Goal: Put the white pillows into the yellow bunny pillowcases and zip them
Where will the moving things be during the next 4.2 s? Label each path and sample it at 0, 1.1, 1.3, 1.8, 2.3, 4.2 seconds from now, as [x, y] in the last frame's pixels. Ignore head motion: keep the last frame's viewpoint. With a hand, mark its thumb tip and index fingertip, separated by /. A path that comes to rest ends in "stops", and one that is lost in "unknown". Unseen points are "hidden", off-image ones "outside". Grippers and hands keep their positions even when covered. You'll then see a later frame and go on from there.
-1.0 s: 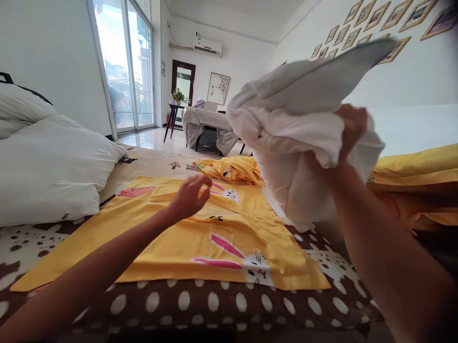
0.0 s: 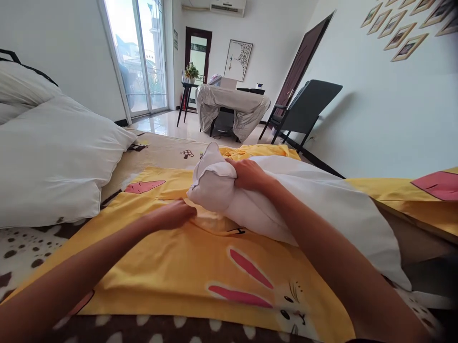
white pillow: [308, 200] [291, 197] [291, 198] [296, 201] [293, 204] [297, 211]
yellow bunny pillowcase: [190, 255] [194, 256] [194, 256] [202, 257] [205, 258] [209, 270]
right hand: [237, 179]/[224, 166] [215, 194]/[208, 190] [214, 193]/[208, 190] [205, 198]/[200, 195] [211, 189]/[205, 182] [196, 179]/[197, 179]

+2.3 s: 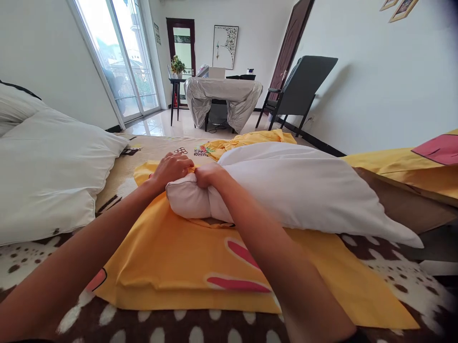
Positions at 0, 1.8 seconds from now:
yellow bunny pillowcase: [200, 252] [187, 269]
left hand: [185, 169]/[190, 169] [187, 196]/[189, 199]
right hand: [203, 184]/[197, 177] [184, 176]/[187, 176]

